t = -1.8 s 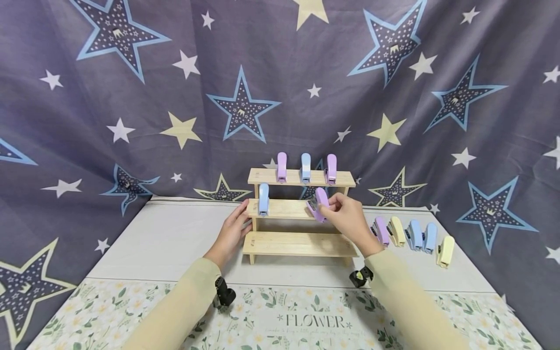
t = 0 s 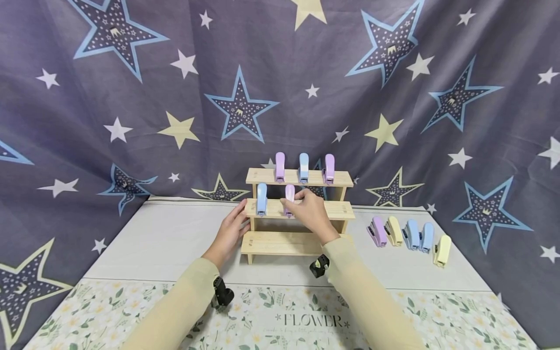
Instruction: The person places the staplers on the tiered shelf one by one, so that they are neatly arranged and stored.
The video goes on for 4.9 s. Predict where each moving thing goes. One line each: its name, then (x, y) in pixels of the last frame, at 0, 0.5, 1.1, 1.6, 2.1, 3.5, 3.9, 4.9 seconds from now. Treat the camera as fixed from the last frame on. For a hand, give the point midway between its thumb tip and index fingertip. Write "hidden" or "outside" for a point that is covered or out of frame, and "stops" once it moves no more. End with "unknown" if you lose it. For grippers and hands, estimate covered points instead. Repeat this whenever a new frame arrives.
purple stapler: (378, 231) (378, 231) (378, 231) (378, 231) (378, 231) (379, 230) (381, 219) (348, 201)
right hand: (283, 200) (295, 200) (340, 203) (375, 211) (376, 221) (373, 232) (375, 218) (343, 204)

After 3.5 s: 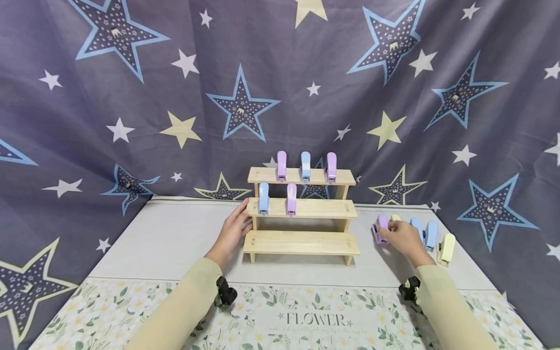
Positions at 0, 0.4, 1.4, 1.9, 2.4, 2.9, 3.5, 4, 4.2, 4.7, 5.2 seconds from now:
purple stapler: (382, 228) (384, 217) (350, 200) (327, 200) (321, 200) stops
right hand: (376, 230) (378, 216) (345, 202) (323, 202) (315, 201) (313, 199) (322, 199) (357, 203) (373, 205) (393, 216) (395, 225)

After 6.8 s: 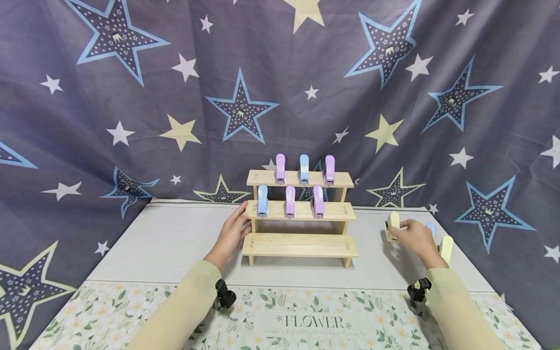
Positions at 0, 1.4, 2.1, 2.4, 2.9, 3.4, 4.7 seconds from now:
pale yellow stapler: (393, 227) (347, 202) (342, 201) stops
right hand: (387, 227) (342, 206) (336, 202) (335, 202) (348, 202) (384, 215) (444, 248)

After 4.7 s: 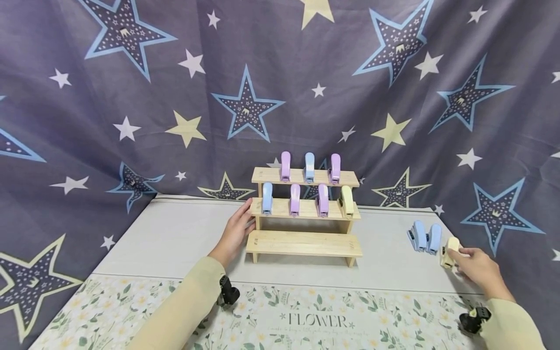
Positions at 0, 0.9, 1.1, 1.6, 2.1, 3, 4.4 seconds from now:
pale yellow stapler: (451, 253) (453, 252) (455, 249) (451, 233) (408, 236) (318, 245) (280, 234)
right hand: (449, 249) (449, 252) (450, 249) (443, 235) (400, 238) (314, 247) (275, 236)

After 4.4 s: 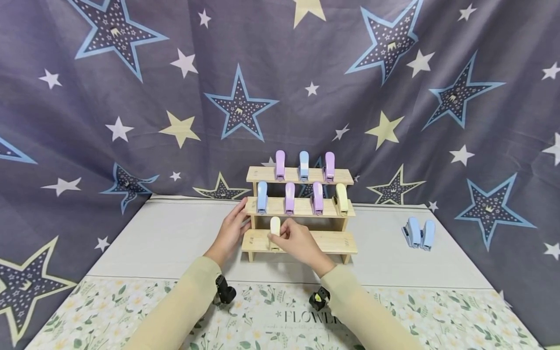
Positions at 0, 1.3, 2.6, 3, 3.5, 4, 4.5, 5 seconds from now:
light blue stapler: (428, 234) (428, 234) (428, 234) (428, 234) (428, 234) (428, 235) (431, 221) (407, 215)
right hand: (270, 235) (311, 234) (426, 229) (429, 231) (423, 233) (424, 234) (425, 222) (400, 215)

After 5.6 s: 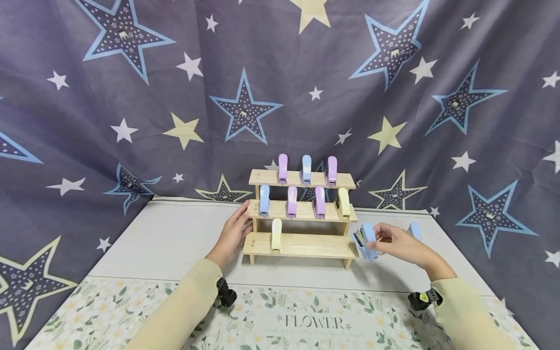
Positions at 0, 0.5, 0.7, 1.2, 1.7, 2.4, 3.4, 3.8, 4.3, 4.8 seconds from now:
light blue stapler: (367, 241) (333, 244) (321, 243) (309, 237) stops
right hand: (362, 242) (329, 245) (318, 243) (304, 237) (301, 237) (321, 236) (402, 231) (414, 234) stops

